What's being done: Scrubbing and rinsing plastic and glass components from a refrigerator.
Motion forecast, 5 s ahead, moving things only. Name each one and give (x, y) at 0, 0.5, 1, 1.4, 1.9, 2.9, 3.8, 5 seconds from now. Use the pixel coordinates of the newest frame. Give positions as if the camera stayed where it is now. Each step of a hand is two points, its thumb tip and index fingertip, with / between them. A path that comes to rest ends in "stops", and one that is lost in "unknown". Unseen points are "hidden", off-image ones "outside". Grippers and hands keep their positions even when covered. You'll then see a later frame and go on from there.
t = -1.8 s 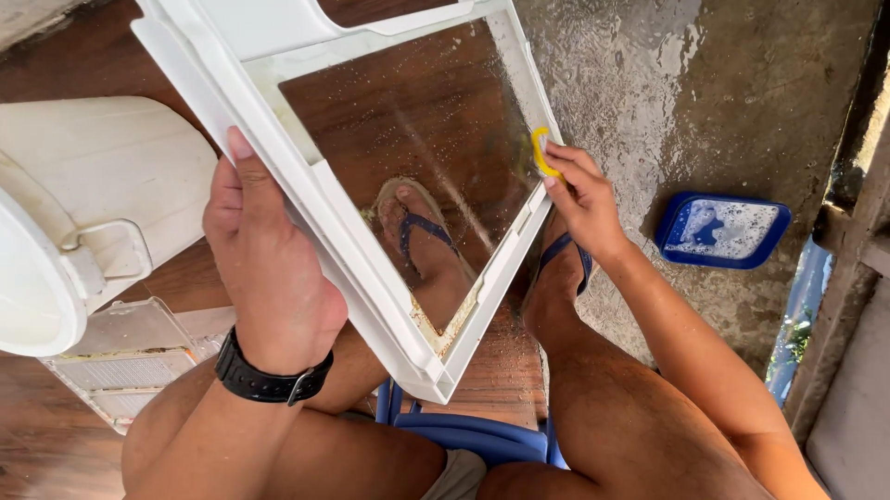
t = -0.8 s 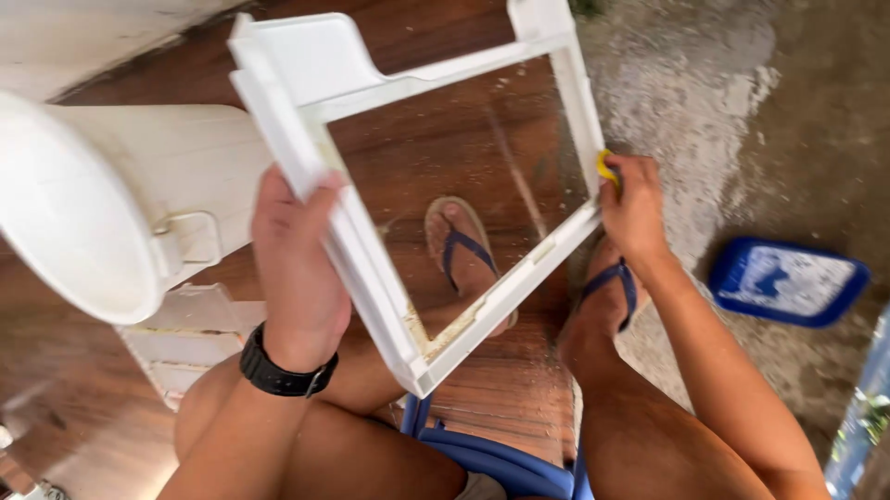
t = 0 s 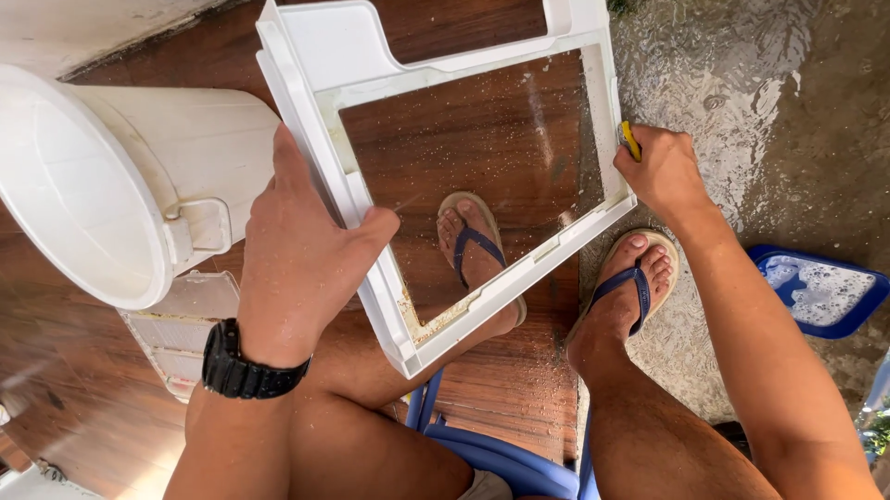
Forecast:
white-framed glass refrigerator shelf: (452, 167) (461, 154) (459, 156) (454, 152) (477, 145) (462, 146) (466, 148) (481, 155)
yellow and gray scrub sponge: (630, 140) (630, 140) (629, 135) (627, 132) (627, 204) (465, 260) (442, 226) (797, 269)
left hand: (375, 210)/(283, 119) (375, 203)/(333, 137) (387, 168)/(375, 128) (385, 163)/(373, 129) (390, 157)/(407, 130) (348, 133)/(371, 127) (367, 141)/(386, 137) (388, 135)/(405, 146)
right hand: (622, 151)/(635, 154) (622, 147)/(631, 145) (625, 144)/(632, 146) (622, 139)/(627, 141) (606, 229)/(608, 202) (478, 297)/(457, 272) (456, 250)/(440, 226) (770, 270)/(818, 259)

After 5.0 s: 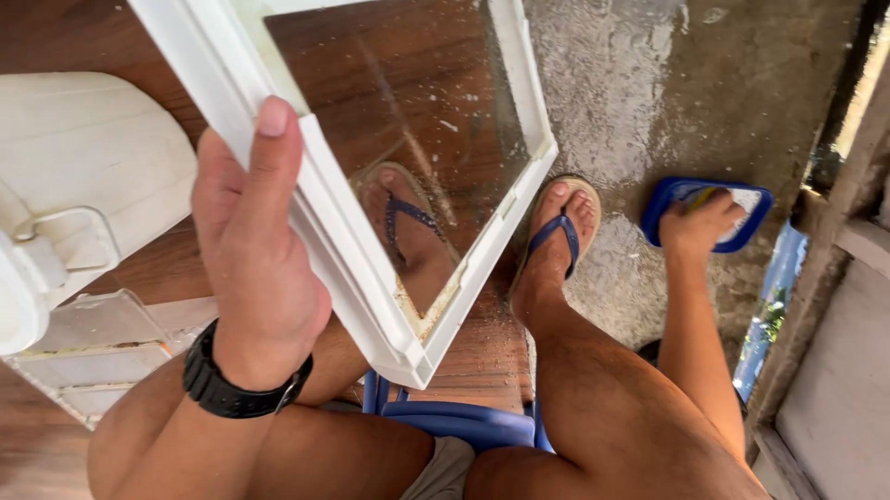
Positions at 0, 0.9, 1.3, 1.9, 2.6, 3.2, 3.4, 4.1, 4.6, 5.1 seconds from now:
white-framed glass refrigerator shelf: (389, 132) (416, 156) (403, 155) (403, 164) (396, 169) (407, 158) (404, 155) (414, 170) (515, 252) (404, 177)
yellow and gray scrub sponge: (706, 204) (700, 170) (428, 272) (447, 269) (470, 281) (527, 187) (521, 195) (552, 171) (743, 137) (732, 237)
left hand: (267, 119)/(296, 130) (302, 123)/(328, 130) (288, 122)/(318, 125) (291, 133)/(321, 142) (278, 127)/(312, 131) (279, 131)/(310, 130) (277, 128)/(310, 131) (387, 178)/(344, 157) (484, 384)/(480, 392) (342, 299)/(341, 334)
right hand: (684, 208)/(723, 192) (709, 162)/(698, 147) (457, 304)/(431, 286) (469, 314)/(437, 306) (494, 302)/(471, 301) (533, 215)/(517, 205) (535, 215)/(518, 203) (557, 185)/(549, 180) (790, 135)/(779, 115) (754, 235)/(738, 228)

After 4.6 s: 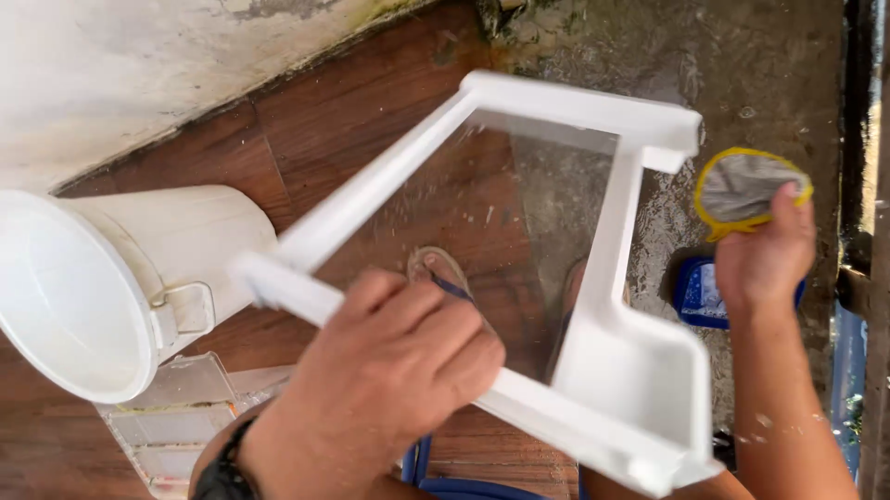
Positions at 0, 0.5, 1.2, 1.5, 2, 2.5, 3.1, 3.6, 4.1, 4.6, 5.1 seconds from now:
white-framed glass refrigerator shelf: (494, 257) (423, 212) (457, 217) (462, 217) (462, 204) (452, 195) (452, 200) stops
yellow and gray scrub sponge: (747, 190) (788, 295) (761, 283) (676, 223) (368, 172) (367, 164) (367, 157) (373, 187) (370, 166) (376, 192) (369, 150)
left hand: (474, 356)/(468, 357) (378, 292)/(376, 316) (382, 280)/(413, 286) (377, 284)/(419, 280) (390, 274)/(349, 169) (390, 272)/(352, 176) (391, 276)/(353, 174) stops
right hand: (790, 186)/(776, 169) (812, 292)/(793, 285) (769, 269)/(768, 267) (692, 208)/(688, 193) (389, 213)/(367, 176) (389, 201)/(364, 157) (373, 187)/(360, 158) (377, 193)/(366, 177) (379, 187)/(370, 159) (381, 219)/(373, 194) (370, 207)/(358, 158)

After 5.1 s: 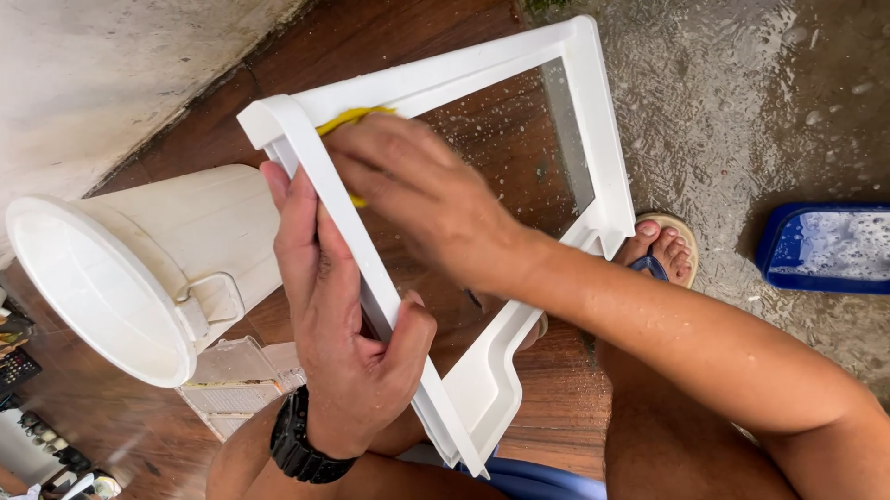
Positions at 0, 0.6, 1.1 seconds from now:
yellow and gray scrub sponge: (350, 146) (403, 235) (388, 200)
right hand: (363, 214)/(336, 159) (427, 216)/(387, 231) (395, 238)/(381, 227)

